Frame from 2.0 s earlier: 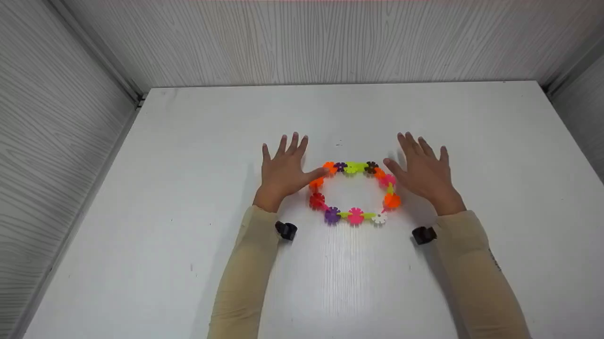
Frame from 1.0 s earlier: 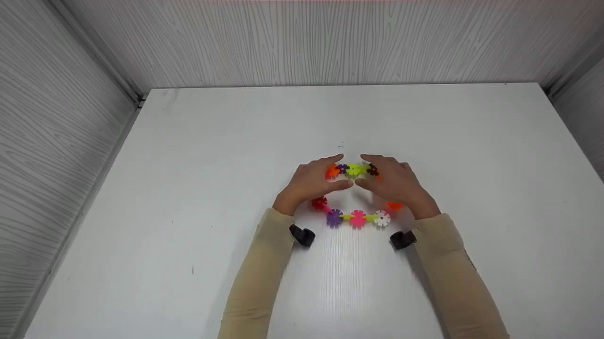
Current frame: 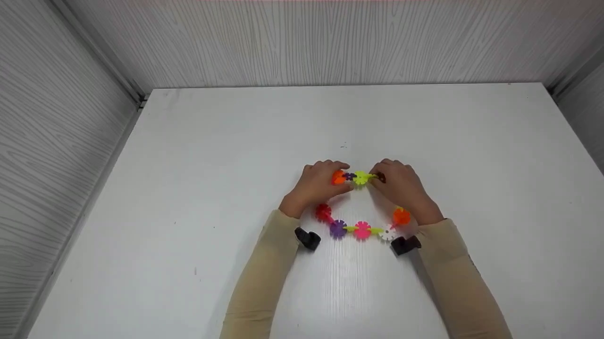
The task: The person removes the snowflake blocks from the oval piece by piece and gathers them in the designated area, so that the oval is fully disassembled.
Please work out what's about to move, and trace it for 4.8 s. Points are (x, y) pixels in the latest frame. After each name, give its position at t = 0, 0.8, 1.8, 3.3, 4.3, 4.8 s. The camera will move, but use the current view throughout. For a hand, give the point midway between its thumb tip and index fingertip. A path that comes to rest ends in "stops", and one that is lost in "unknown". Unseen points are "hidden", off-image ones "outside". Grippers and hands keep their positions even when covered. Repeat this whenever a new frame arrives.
multicolored snowflake block oval: (361, 204) (356, 206) (349, 206) (350, 204) (354, 207) (355, 208)
neon yellow snowflake block: (361, 179) (354, 179) (351, 178) (348, 172) (353, 178) (355, 179)
purple snowflake block: (349, 176) (344, 177) (340, 175) (336, 171) (342, 177) (343, 178)
right hand: (366, 174) (360, 175) (356, 175) (358, 168) (349, 173) (348, 177)

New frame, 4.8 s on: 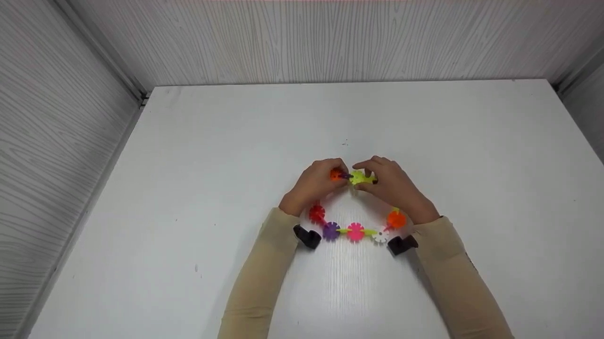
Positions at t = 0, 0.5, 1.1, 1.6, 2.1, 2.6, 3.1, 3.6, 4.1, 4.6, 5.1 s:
neon yellow snowflake block: (357, 177) (358, 174) (357, 176) (356, 177) (357, 178) (359, 176) (358, 175) (359, 174) (360, 172) (375, 162) (399, 150)
right hand: (350, 174) (351, 173) (350, 175) (350, 175) (351, 176) (353, 175) (353, 173) (354, 172) (354, 169) (370, 160) (392, 148)

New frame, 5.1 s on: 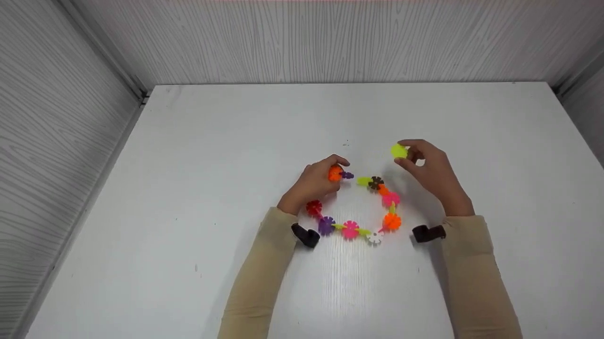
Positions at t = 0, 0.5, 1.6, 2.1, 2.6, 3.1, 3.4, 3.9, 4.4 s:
neon yellow snowflake block: (399, 152) (417, 149) (428, 158) (426, 162) stops
purple snowflake block: (346, 175) (350, 175) (355, 174) stops
right hand: (393, 149) (410, 146) (421, 153) (420, 157) (420, 162) (418, 154) (405, 151) (390, 151) (370, 162)

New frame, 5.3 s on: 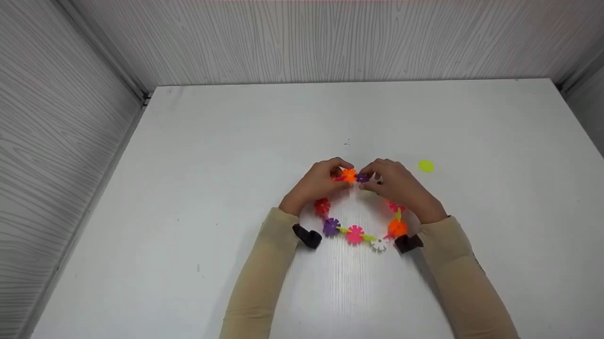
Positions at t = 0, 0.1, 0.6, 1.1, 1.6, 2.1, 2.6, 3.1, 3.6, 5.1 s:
purple snowflake block: (362, 178) (362, 178) (363, 179) (363, 177) (365, 177) (365, 174) (370, 170) (376, 166) (391, 159) (459, 156)
right hand: (356, 178) (355, 177) (355, 180) (355, 177) (355, 176) (358, 170) (365, 166) (372, 162) (387, 155) (454, 152)

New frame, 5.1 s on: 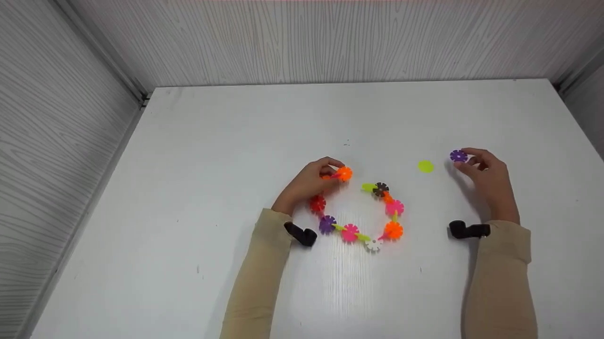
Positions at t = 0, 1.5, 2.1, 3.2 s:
purple snowflake block: (459, 156) (450, 165) hidden (451, 166)
right hand: (453, 152) (449, 156) (436, 146) (383, 152)

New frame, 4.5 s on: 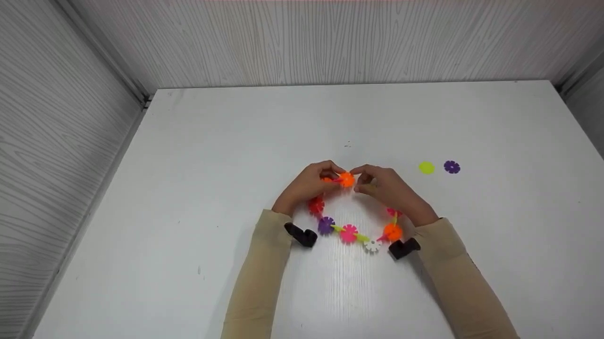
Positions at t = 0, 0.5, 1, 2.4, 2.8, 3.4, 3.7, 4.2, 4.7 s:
orange snowflake block: (346, 180) (348, 181) (351, 180) (356, 176) (363, 169) (390, 153) (403, 148) (417, 150) (419, 159)
right hand: (348, 177) (348, 176) (349, 176) (352, 175) (361, 167) (386, 150) (398, 146) (412, 147) (416, 155)

